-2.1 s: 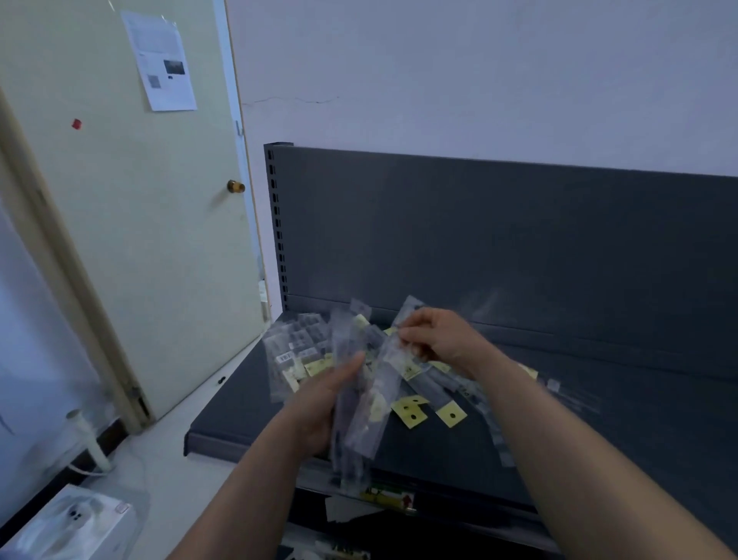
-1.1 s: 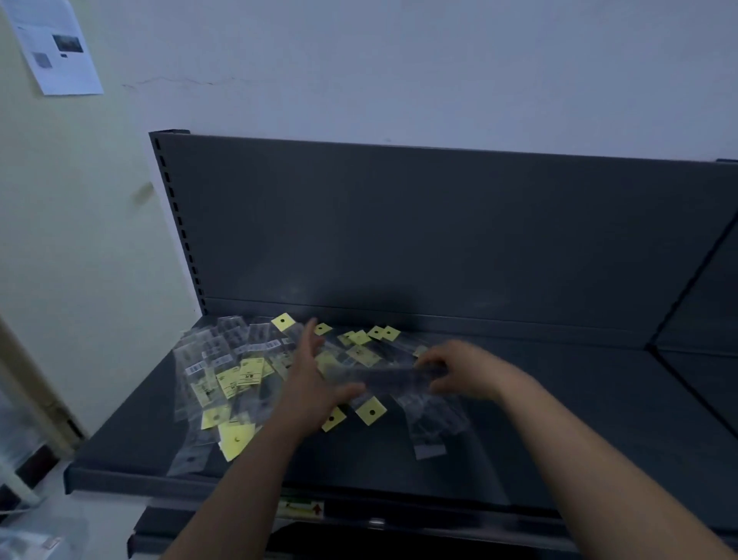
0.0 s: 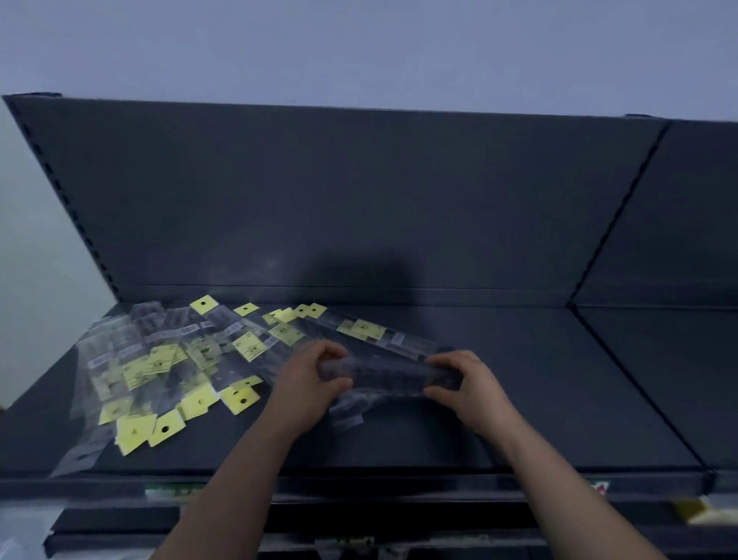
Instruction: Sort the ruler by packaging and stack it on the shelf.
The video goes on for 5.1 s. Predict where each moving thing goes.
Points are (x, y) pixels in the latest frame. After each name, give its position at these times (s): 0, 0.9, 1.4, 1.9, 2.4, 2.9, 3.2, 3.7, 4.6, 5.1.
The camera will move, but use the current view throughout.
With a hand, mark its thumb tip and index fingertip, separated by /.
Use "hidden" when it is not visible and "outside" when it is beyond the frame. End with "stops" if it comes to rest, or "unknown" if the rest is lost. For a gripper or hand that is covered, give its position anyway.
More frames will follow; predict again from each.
bundle of rulers in clear sleeves: (387, 375) (500, 380) (483, 325) (480, 322) (480, 334) (483, 337) (485, 341) (478, 334) stops
left hand: (349, 378)/(347, 355) (512, 390)/(493, 357) (483, 317)/(472, 307) (497, 323)/(471, 303) (507, 340)/(480, 305) (518, 365)/(484, 329) (506, 369)/(470, 333) (483, 337)/(461, 317) (109, 388)/(85, 388) (143, 376)/(103, 369)
right hand: (427, 392)/(424, 364) (564, 388)/(558, 357) (547, 320)/(538, 305) (524, 317)/(517, 294) (532, 328)/(524, 305) (540, 357)/(540, 323) (546, 361)/(554, 327) (514, 355)/(522, 318) (202, 367)/(196, 354) (164, 357)/(153, 360)

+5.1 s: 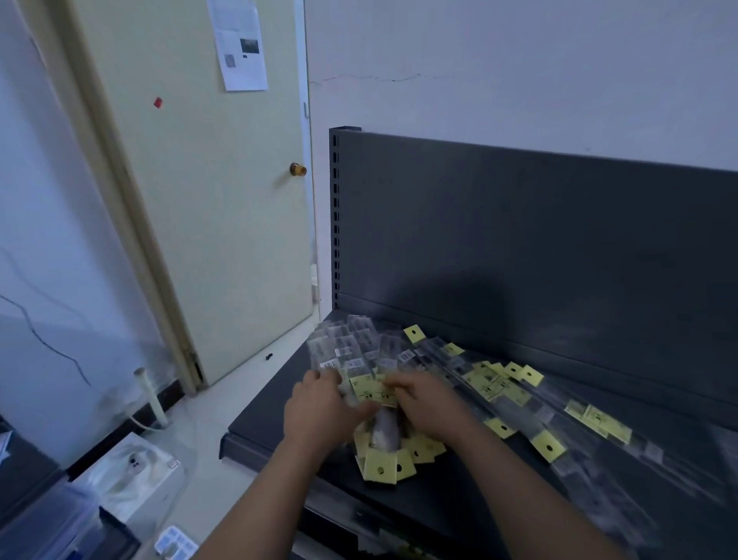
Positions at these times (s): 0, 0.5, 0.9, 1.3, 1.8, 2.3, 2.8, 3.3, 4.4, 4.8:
bundle of yellow-tagged rulers: (367, 393) (361, 385) (355, 389) (359, 380) (392, 354) (303, 382) (318, 386) (356, 383) (279, 409) (299, 410)
yellow-tagged ruler: hidden hidden hidden hidden hidden (399, 400) (429, 391) (443, 450) hidden hidden
left hand: (377, 399)/(336, 375) (362, 395)/(351, 361) (370, 418)/(341, 386) (332, 406)/(336, 402) (344, 372)/(330, 357) (303, 364)/(323, 366) (323, 370)/(343, 386) (372, 367)/(386, 394) (308, 430)/(300, 429) (315, 435)/(312, 428)
right hand: (395, 385)/(379, 382) (431, 392)/(409, 393) (420, 386)/(397, 377) (393, 365)/(395, 309) (422, 380)/(436, 393) (390, 431)/(420, 431) (459, 403)/(451, 397) (489, 402)/(488, 384) (358, 400)/(351, 405) (377, 392)/(358, 369)

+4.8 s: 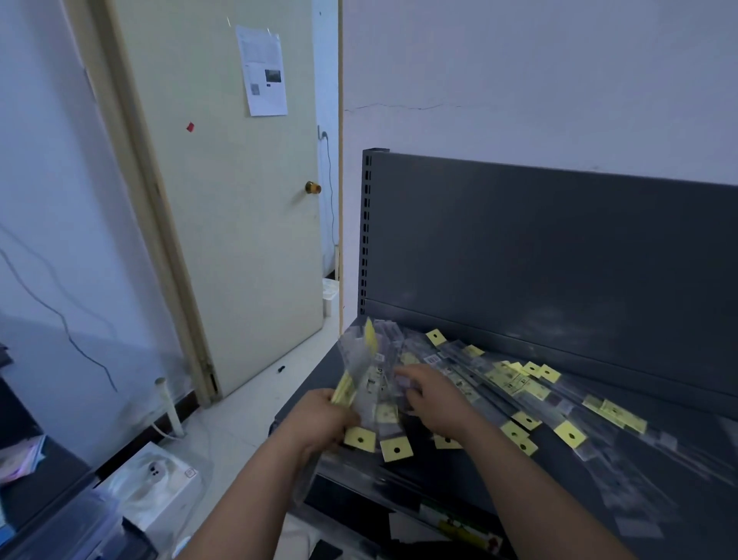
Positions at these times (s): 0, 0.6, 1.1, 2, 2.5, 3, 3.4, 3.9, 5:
bundle of yellow-tagged rulers: (341, 398) (307, 374) (400, 365) (509, 386) (567, 396) (508, 406) (518, 393) (463, 388) (461, 358)
yellow-tagged ruler: (390, 398) (412, 344) (423, 369) hidden hidden hidden hidden hidden hidden
yellow-tagged ruler: hidden hidden hidden hidden hidden (568, 416) (554, 376) hidden hidden
left hand: (357, 421)/(353, 415) (331, 340)/(342, 366) (418, 362)/(431, 376) (528, 379)/(534, 379) (583, 393)/(579, 389) (510, 391)/(524, 395) (544, 374)/(544, 381) (474, 364)/(481, 371) (474, 345)/(486, 351)
right hand: (410, 383)/(391, 364) (436, 364)/(445, 379) (457, 387)/(438, 377) (631, 438)/(634, 423) (588, 415)/(588, 409) (577, 425)/(587, 432) (591, 413)/(589, 420) (536, 416)/(554, 415) (640, 392)/(645, 381)

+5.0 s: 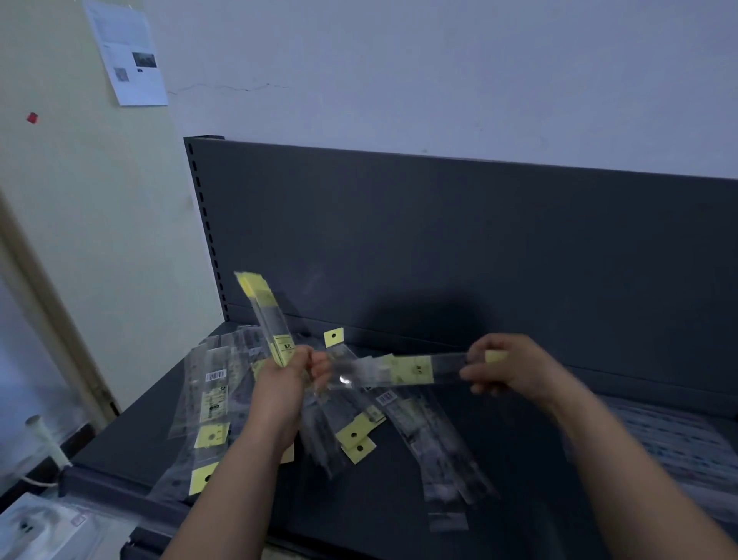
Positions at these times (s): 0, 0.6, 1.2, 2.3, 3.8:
bundle of yellow-tagged rulers: (288, 364) (343, 419) (309, 409) (318, 426) (322, 422)
yellow-tagged ruler: (412, 369) (359, 399) hidden hidden hidden
yellow-tagged ruler: hidden hidden (376, 377) (336, 419) (339, 416)
left hand: (304, 347)/(317, 352) (362, 369)/(385, 408) (335, 392)/(333, 405) (330, 417)/(328, 406) (331, 415)/(337, 407)
right hand: (460, 377)/(465, 365) (383, 352)/(387, 352) (385, 402)/(398, 408) (449, 411)/(448, 379) (452, 410)/(448, 405)

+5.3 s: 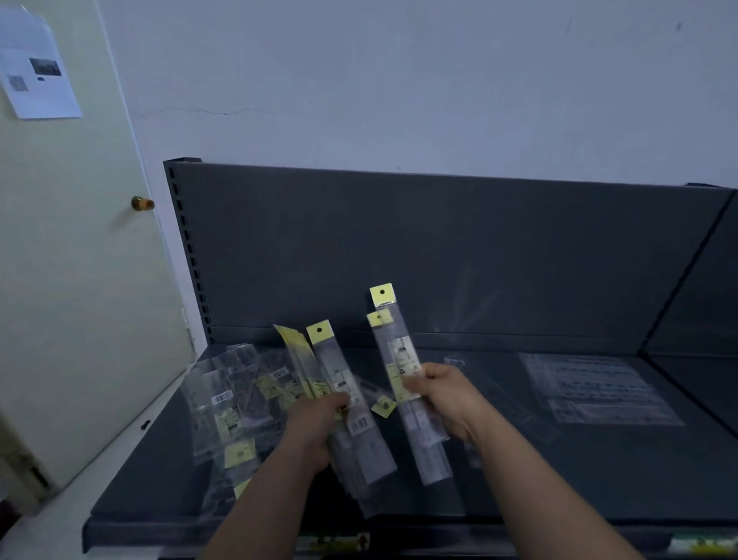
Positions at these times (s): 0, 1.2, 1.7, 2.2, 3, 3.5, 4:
bundle of yellow-tagged rulers: (337, 404) (317, 405) (290, 425) (368, 356) (481, 423) (455, 368) (418, 354)
yellow-tagged ruler: hidden (358, 388) (333, 435) hidden hidden hidden hidden
left hand: (349, 400)/(345, 399) (322, 388)/(340, 395) (294, 395)/(314, 407) (387, 356)/(397, 355) (435, 416)/(430, 399) (417, 366)/(415, 349) (393, 356)/(382, 329)
right hand: (403, 385)/(402, 384) (409, 408)/(413, 394) (348, 427)/(353, 435) (382, 407)/(372, 390) (527, 445)/(529, 424) (488, 378)/(486, 357) (444, 353)/(444, 331)

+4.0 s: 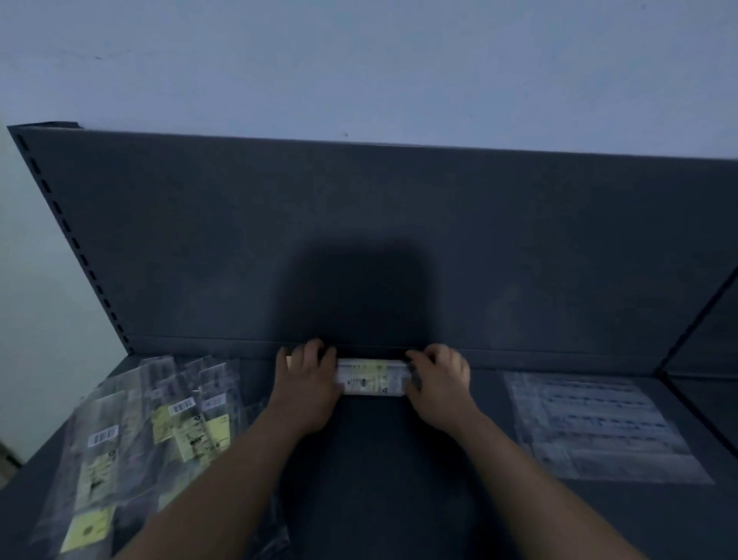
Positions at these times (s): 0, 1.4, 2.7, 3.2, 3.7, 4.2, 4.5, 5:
bundle of yellow-tagged rulers: (372, 376) (338, 397) stops
small bunch of rulers in clear sleeves: hidden hidden (19, 474) (39, 519) outside (11, 557) (39, 545) (48, 530)
ruler in clear sleeve: hidden hidden hidden (154, 442) (139, 457) hidden hidden hidden
ruler in clear sleeve: hidden hidden hidden hidden hidden hidden (268, 489) (266, 445)
left hand: (342, 378)/(332, 342) (134, 479)/(105, 478) (5, 417)/(19, 426) (45, 475)/(72, 481) (38, 430)/(57, 458) (51, 517)/(81, 512) (78, 516)/(103, 496) (91, 492)/(110, 490)
right hand: (406, 374)/(410, 344) (180, 473)/(176, 476) (139, 476)/(178, 483) (165, 475)/(184, 454) (189, 473)/(187, 455) (184, 440)/(220, 408) (247, 508)/(276, 492) (269, 446)/(259, 451)

